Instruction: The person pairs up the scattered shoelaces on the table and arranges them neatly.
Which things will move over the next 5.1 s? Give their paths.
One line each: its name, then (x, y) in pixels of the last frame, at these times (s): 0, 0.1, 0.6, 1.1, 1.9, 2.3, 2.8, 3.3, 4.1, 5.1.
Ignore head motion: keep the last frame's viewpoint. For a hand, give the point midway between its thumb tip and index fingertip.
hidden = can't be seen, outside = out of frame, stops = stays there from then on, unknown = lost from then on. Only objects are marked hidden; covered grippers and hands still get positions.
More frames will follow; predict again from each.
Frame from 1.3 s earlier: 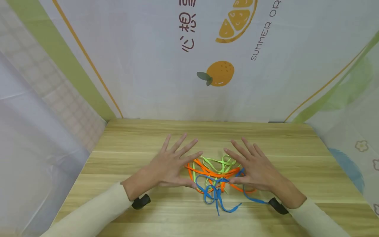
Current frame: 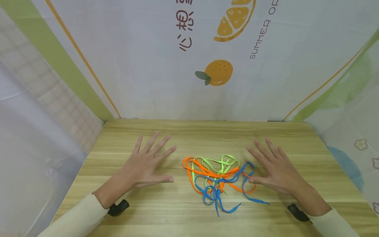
orange shoelace: (213, 174) (213, 174) (213, 174) (213, 174) (213, 174) (216, 174) (218, 166) (215, 161) (210, 156) (210, 151)
right hand: (245, 164) (246, 164) (243, 168) (230, 171) (227, 174) (223, 171) (218, 169) (220, 164) (228, 164) (245, 158)

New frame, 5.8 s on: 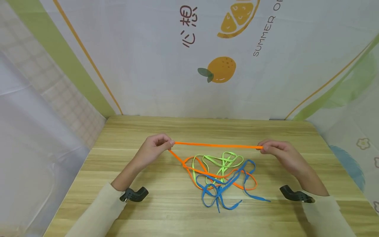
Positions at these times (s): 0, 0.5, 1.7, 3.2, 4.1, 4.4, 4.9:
orange shoelace: (214, 145) (222, 140) (228, 139) (222, 136) (219, 130) (219, 127) (216, 124)
left hand: (170, 145) (173, 148) (160, 146) (141, 138) (140, 129) (140, 126) (144, 122)
right hand: (260, 150) (271, 138) (298, 135) (299, 136) (291, 131) (290, 129) (284, 127)

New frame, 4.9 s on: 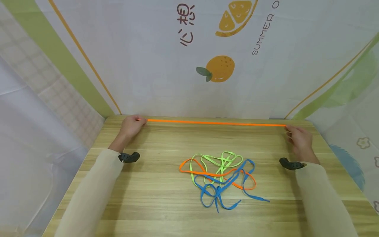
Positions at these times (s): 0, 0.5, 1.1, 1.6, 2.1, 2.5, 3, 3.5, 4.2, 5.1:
orange shoelace: (216, 123) (214, 123) (213, 126) (212, 127) (211, 126) stops
left hand: (143, 122) (142, 122) (143, 123) (144, 123) (143, 124) (140, 124) (135, 124) (137, 123) (161, 132) (193, 161)
right hand: (283, 126) (278, 125) (276, 126) (273, 127) (272, 128) (274, 129) (276, 128) unknown

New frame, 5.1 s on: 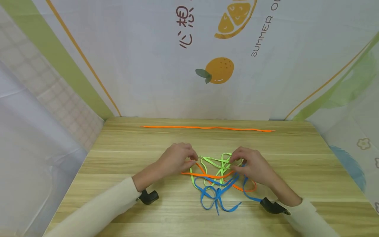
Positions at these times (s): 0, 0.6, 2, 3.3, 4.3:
orange shoelace: (217, 177) (216, 178) (213, 162) (213, 148) (215, 143)
left hand: (192, 163) (198, 176) (192, 155) (167, 143) (152, 138)
right hand: (228, 167) (225, 178) (227, 173) (255, 158) (273, 152)

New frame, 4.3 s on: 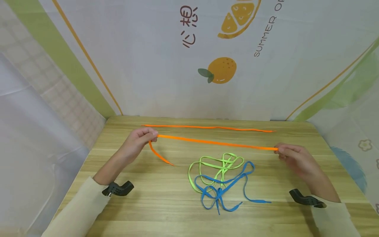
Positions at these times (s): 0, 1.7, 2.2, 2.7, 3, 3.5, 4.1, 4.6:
orange shoelace: (217, 143) (224, 138) (222, 136) (221, 134) (220, 133) (218, 134) (214, 133) (212, 133)
left hand: (154, 137) (140, 132) (136, 130) (139, 129) stops
right hand: (275, 152) (305, 145) (304, 142) (299, 137) (294, 137) (284, 137) (281, 134) (276, 134)

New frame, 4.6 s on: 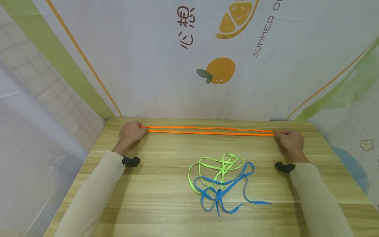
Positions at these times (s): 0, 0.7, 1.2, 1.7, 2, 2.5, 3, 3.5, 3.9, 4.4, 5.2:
left hand: (141, 130) (140, 132) (139, 132) (142, 130) (143, 128) (154, 129) (184, 140) (194, 152) (192, 161) (188, 166) (188, 168)
right hand: (276, 134) (272, 135) (273, 135) (273, 134) (274, 134) (275, 135) (250, 138) (233, 150) (231, 155) (227, 160) (225, 160)

